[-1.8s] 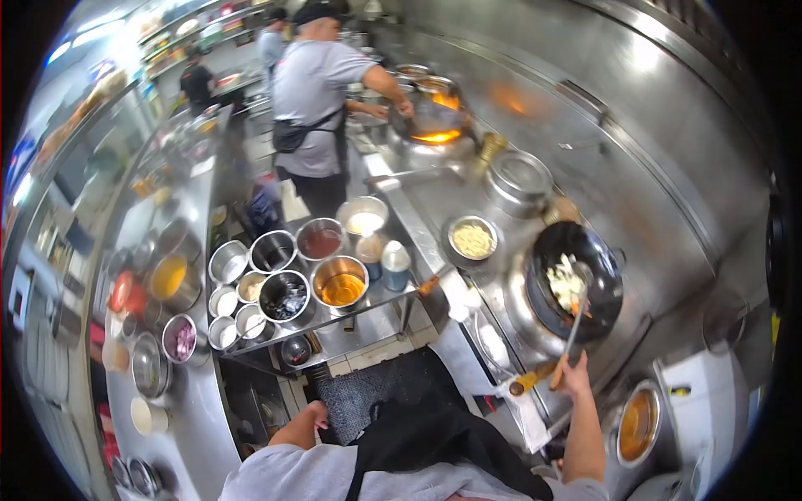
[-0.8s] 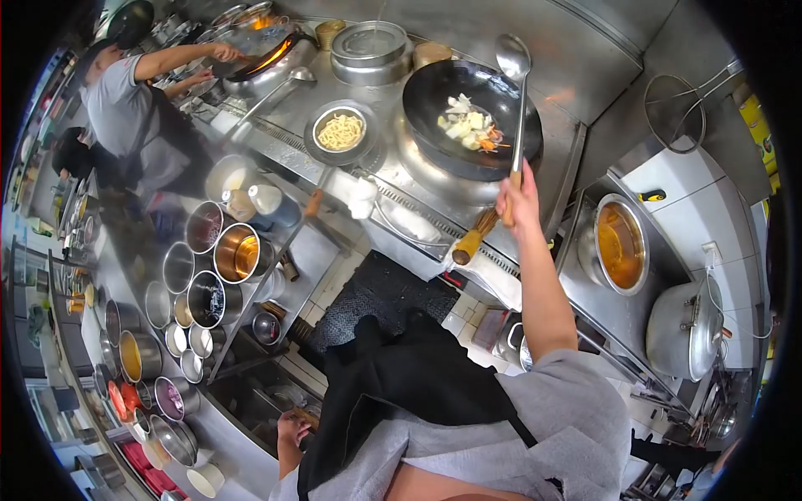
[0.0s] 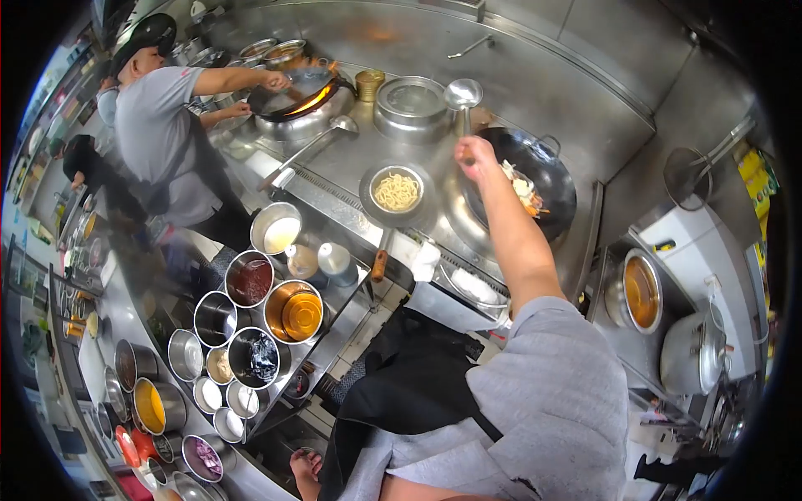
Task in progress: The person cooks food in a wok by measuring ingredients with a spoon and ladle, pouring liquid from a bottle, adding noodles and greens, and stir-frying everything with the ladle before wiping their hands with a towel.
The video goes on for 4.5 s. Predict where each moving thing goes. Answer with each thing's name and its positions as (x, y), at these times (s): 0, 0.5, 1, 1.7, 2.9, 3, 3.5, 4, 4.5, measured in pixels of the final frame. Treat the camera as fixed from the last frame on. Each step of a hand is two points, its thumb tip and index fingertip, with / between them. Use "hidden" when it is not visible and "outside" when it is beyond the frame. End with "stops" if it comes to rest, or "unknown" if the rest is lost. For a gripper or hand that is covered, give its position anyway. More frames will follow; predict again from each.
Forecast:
long steel ladle with wooden handle: (465, 119) (435, 93) (522, 165) (560, 259) (252, 321) (254, 317) (257, 319) (261, 330) (258, 346)
small metal spoon: (247, 405) (247, 405) (247, 405) (247, 405) (236, 407) (235, 409) (237, 405) (237, 412) (237, 417)
left hand: (314, 456)/(307, 448) (325, 445)/(322, 438) (310, 430)/(306, 421) (306, 445)/(303, 437) (224, 415)/(231, 412) (223, 417)/(229, 414) (226, 414)/(232, 411) (224, 426)/(231, 419) (225, 432)/(232, 426)
right hand: (459, 139)/(464, 139) (434, 106)/(435, 109) (523, 206)/(524, 189) (536, 323)/(553, 296) (316, 386)/(310, 359) (318, 382)/(312, 355) (317, 378)/(311, 353) (322, 388)/(315, 364) (327, 397)/(314, 373)

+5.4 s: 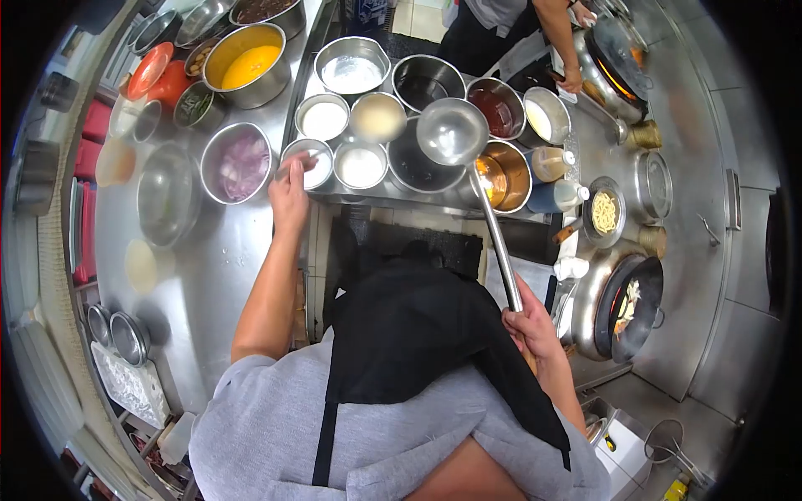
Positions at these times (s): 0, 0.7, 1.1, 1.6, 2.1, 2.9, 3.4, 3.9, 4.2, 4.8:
long steel ladle with wooden handle: (484, 203) (478, 195) (491, 201) (482, 194) (461, 193) (497, 200) (483, 195) (481, 198) (483, 198) (489, 199)
small metal spoon: (309, 157) (302, 121) (312, 121) (308, 124) (336, 116) (356, 116) (349, 119) (341, 120) (361, 115) (361, 117)
left hand: (294, 159)/(303, 153) (291, 126)/(293, 125) (300, 124)/(304, 123) (282, 134)/(291, 130) (321, 119)/(325, 118) (339, 114)/(345, 115) (330, 119)/(339, 119) (344, 119)/(344, 120) (359, 112)/(358, 113) (351, 112)/(357, 114)

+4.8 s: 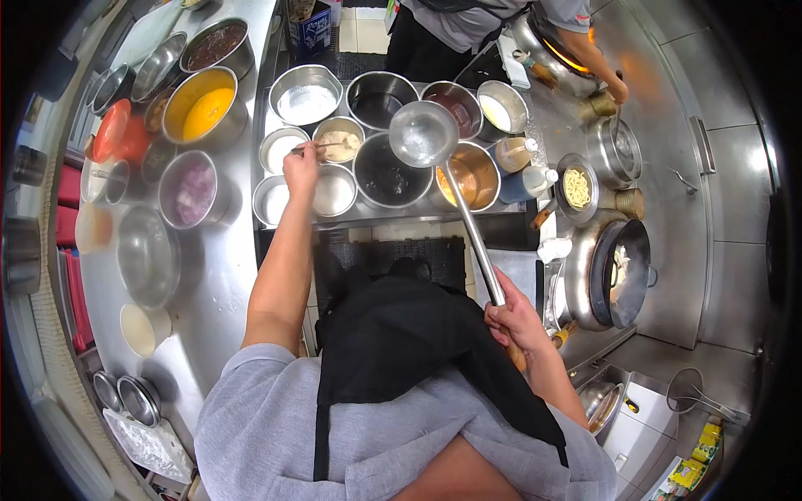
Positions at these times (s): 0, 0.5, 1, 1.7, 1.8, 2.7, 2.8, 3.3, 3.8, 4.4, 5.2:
long steel ladle with wooden handle: (460, 203) (456, 198) (447, 195) (449, 187) (446, 189) (424, 226) (423, 230) (489, 252) (486, 268) (459, 273) (622, 340)
small metal spoon: (322, 145) (310, 140) (331, 137) (300, 144) (304, 143) (268, 174) stops
left hand: (312, 143)/(318, 143) (293, 138)/(303, 138) (326, 132)/(326, 136) (287, 143)/(295, 141) (291, 141)/(299, 139) (252, 208)/(245, 198) (250, 210)/(243, 199) (294, 286)/(273, 263) (324, 326)/(310, 296) (386, 314)/(392, 298) (394, 336)/(396, 333)
right hand: (490, 314)/(492, 268) (488, 307)/(488, 259) (485, 309)/(482, 258) (484, 305)/(483, 254) (482, 305)/(481, 254) (451, 323)/(456, 272) (452, 328)/(453, 275) (512, 341)/(511, 288) (495, 338)/(495, 292) (460, 338)/(466, 292) (616, 369)/(620, 343)

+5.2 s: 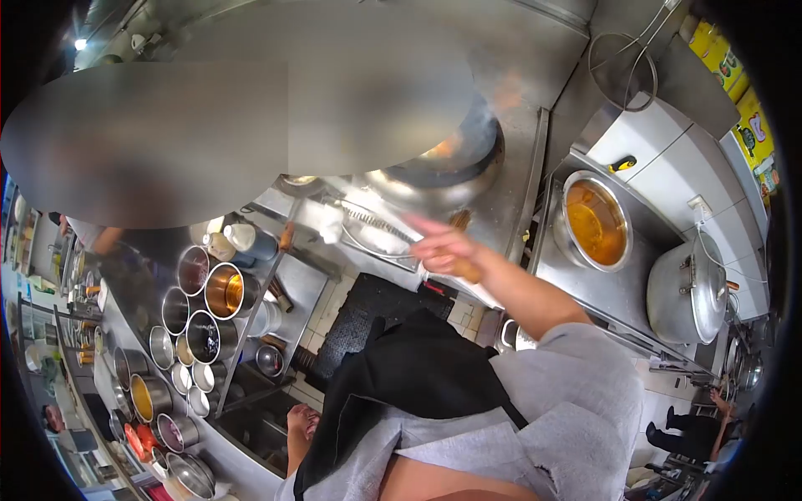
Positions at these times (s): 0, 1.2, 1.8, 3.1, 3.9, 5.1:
long steel ladle with wooden handle: (376, 223) (431, 151) (437, 160) (467, 140) (474, 134) (176, 338)
black wok with loop handles: (439, 134) (439, 134) (439, 134) (423, 135) (423, 128) (423, 128)
left hand: (307, 408)/(309, 404) (289, 366)/(292, 357) (388, 161)/(393, 152) (407, 171)/(399, 172) (272, 246)/(265, 236) (267, 478)/(262, 476)
right hand: (420, 244)/(401, 217) (436, 191)/(449, 165) (487, 225)/(472, 191) (474, 200)/(481, 167) (497, 203)/(498, 168) (198, 347)/(184, 331)

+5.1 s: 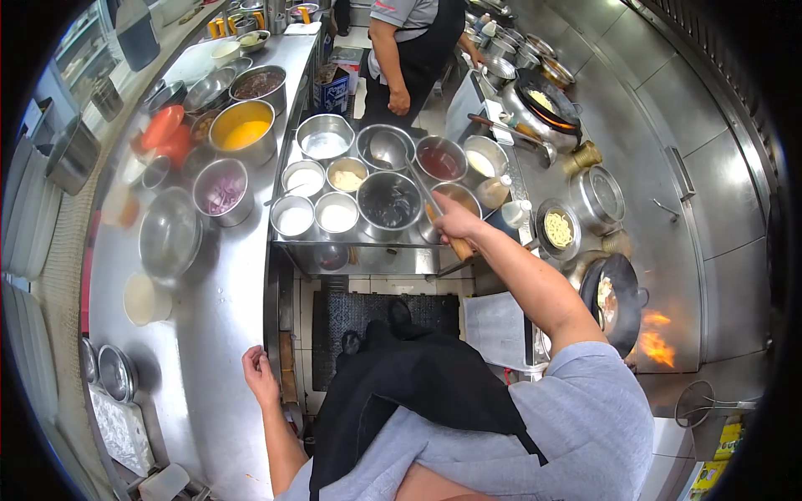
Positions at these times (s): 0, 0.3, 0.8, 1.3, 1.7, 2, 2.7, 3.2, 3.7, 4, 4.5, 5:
long steel ladle with wooden handle: (420, 185) (427, 172) (443, 156) (422, 172) (573, 213) (654, 331) (626, 341) (639, 310) (627, 314) (644, 320) (642, 327) (638, 360)
blue sauce bottle with whitish top: (509, 218) (509, 218) (509, 218) (509, 218) (509, 218) (509, 218) (509, 218) (515, 222) (517, 216) (525, 212) (608, 227) (633, 291)
left hand: (263, 356)/(260, 347) (269, 350)/(266, 339) (280, 331)/(283, 320) (294, 348)/(302, 330) (353, 357)/(365, 340) (447, 346)/(452, 332) (491, 283)/(492, 270) (528, 238)/(513, 207) (533, 229)/(520, 200) (545, 222)/(530, 193) (627, 238)/(625, 208) (653, 303)/(650, 291)
right hand: (437, 225)/(429, 193) (444, 212)/(443, 185) (453, 210)/(457, 178) (434, 214)/(437, 189) (582, 294)/(575, 260) (634, 375)/(642, 352) (603, 373)/(617, 359) (617, 346)/(629, 333) (608, 352)/(621, 335) (619, 359)/(633, 343) (619, 374)/(632, 353) (612, 401)/(624, 387)

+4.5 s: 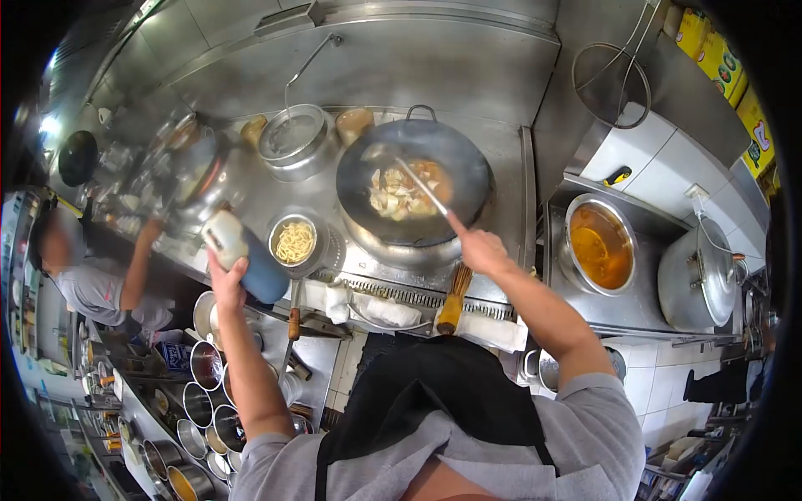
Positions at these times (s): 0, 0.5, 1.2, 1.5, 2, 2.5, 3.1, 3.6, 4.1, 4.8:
long steel ladle with wooden handle: (422, 187) (475, 206) (481, 218) (479, 217) (472, 189) (411, 231) (422, 240) (465, 222) (464, 227) (428, 228)
blue sauce bottle with whitish top: (246, 257) (356, 200) (379, 217) (370, 223) (303, 272) (239, 328) (261, 345) stops
sauce bottle with brown-stained top: (228, 342) (228, 342) (228, 342) (228, 342) (228, 342) (228, 342) (228, 342) (266, 276) (329, 188) (227, 297)
left hand: (243, 260)/(218, 237) (367, 188)/(367, 165) (402, 207)/(404, 194) (391, 216)/(394, 199) (301, 269)/(288, 242) (247, 335)/(212, 330) (226, 355)/(216, 353) (193, 233)/(190, 229) (390, 170)/(384, 169) (227, 260)/(225, 260)
right hand: (478, 251)/(458, 213) (511, 283)/(506, 244) (514, 292)/(508, 257) (511, 285)/(504, 253) (481, 252)/(486, 218) (437, 285)/(437, 251) (447, 305)/(444, 267) (478, 306)/(488, 265) (486, 301)/(486, 263) (442, 276)/(446, 247)

